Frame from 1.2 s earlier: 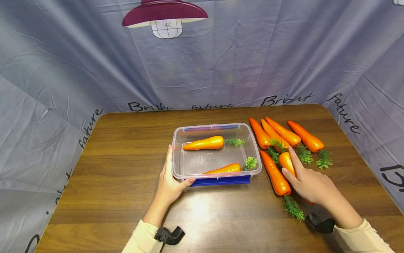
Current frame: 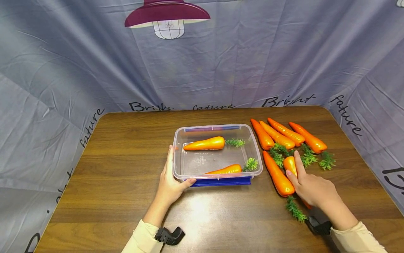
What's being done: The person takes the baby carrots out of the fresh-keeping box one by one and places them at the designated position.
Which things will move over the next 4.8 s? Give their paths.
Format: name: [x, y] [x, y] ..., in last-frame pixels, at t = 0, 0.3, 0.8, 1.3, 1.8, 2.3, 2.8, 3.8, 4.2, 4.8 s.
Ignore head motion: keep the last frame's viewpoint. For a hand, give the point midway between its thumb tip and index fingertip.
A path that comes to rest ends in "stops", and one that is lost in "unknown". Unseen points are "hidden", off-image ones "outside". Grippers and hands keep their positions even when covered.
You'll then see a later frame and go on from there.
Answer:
orange toy carrot with green top: [293, 171] [294, 171] [300, 181] stops
orange toy carrot with green top: [229, 170] [229, 170] [229, 170] [229, 170] [229, 170] [224, 170] [217, 164] [215, 162] [215, 159] [218, 147]
right hand: [296, 163] [298, 162] [287, 143] [235, 148] [222, 163] [219, 166] [218, 163] [215, 163] [214, 159] [217, 146]

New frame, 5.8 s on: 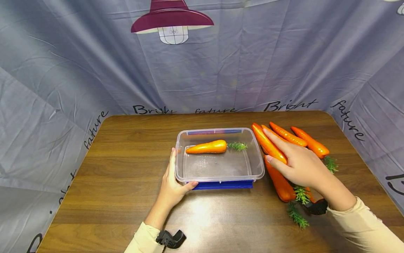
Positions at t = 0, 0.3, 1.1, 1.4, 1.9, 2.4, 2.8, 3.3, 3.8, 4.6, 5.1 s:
orange toy carrot with green top: [271, 148] [293, 154] [314, 175] [314, 177] [314, 178] [312, 181] [313, 180] [309, 165] stops
right hand: [270, 144] [291, 149] [311, 167] [312, 168] [312, 170] [312, 171] [315, 170] [311, 156] [273, 134] [213, 137] [206, 147]

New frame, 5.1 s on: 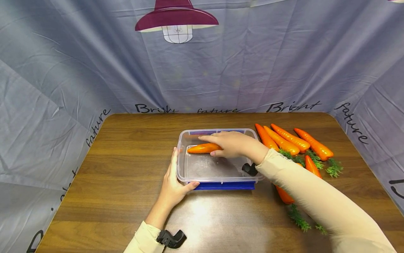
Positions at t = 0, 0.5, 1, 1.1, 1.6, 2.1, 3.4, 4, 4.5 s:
orange toy carrot with green top: [209, 148] [208, 150] [210, 153] [210, 153] [210, 152] [212, 150] [302, 152] [342, 184] [339, 187]
right hand: [208, 147] [208, 152] [210, 155] [210, 156] [210, 152] [210, 150] [298, 148] [337, 173] [331, 173]

